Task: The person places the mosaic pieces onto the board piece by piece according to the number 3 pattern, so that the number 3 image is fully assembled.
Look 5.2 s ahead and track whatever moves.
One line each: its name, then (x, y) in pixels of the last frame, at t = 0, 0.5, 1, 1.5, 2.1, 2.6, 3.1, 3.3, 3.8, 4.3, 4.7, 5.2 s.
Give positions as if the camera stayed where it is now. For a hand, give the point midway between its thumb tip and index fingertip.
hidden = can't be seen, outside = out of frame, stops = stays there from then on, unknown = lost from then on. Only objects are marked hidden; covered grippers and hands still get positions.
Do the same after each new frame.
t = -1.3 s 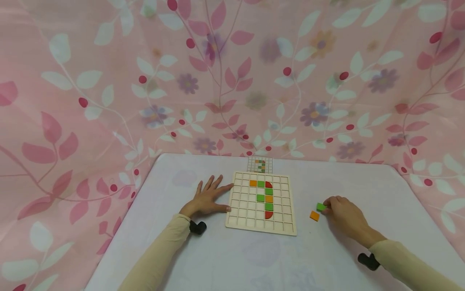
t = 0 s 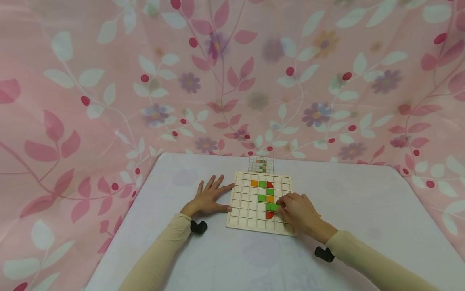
green square mosaic tile: (274, 207) (264, 212) (262, 213) stops
orange square mosaic tile: (316, 217) (316, 217) (316, 217) (316, 217) (316, 217) (316, 217) (316, 217) (316, 217) (317, 218) (316, 217) (315, 215) (299, 212)
right hand: (277, 210) (265, 215) (262, 217) (262, 218) (260, 217) (271, 214) (297, 213) (304, 215) (314, 223) (315, 219) (317, 219) (302, 215)

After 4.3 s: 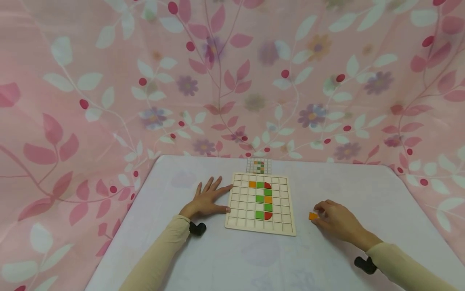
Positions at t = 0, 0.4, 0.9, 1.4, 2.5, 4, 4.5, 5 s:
orange square mosaic tile: (313, 216) (313, 215) (297, 212) (280, 209) (255, 212) (250, 214) stops
right hand: (313, 219) (315, 219) (300, 215) (282, 211) (255, 215) (249, 216) stops

